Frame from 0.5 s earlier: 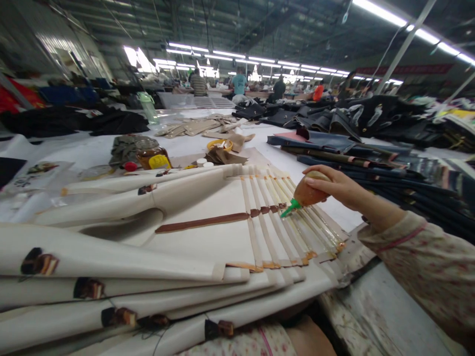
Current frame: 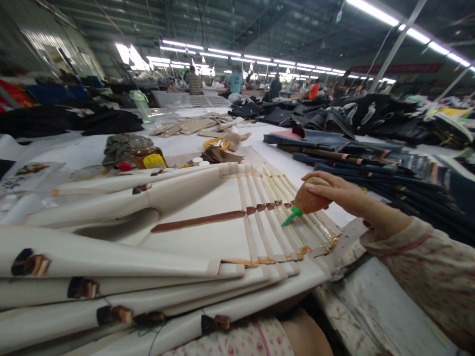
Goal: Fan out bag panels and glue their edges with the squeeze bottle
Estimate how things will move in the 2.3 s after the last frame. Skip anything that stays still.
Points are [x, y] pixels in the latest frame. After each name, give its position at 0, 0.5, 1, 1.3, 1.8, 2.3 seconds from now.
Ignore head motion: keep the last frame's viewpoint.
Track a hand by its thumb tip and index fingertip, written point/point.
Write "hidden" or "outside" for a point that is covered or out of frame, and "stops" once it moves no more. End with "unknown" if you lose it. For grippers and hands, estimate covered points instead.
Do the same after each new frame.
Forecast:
amber glue squeeze bottle with green nozzle: [311, 198] [324, 214] [326, 218] [326, 220] [315, 211] [315, 208]
right hand: [305, 189]/[301, 185] [317, 202]/[309, 196] [320, 203]/[311, 197] [319, 206]/[311, 200] [312, 199]/[306, 192] [309, 197]/[302, 191]

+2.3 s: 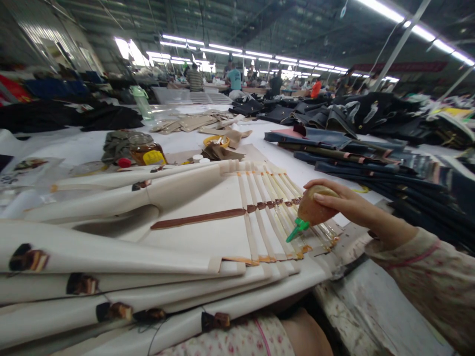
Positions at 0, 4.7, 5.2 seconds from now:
amber glue squeeze bottle with green nozzle: [315, 207] [292, 183] [301, 194]
right hand: [310, 196]/[303, 190] [289, 174]/[288, 171] [296, 184]/[293, 181]

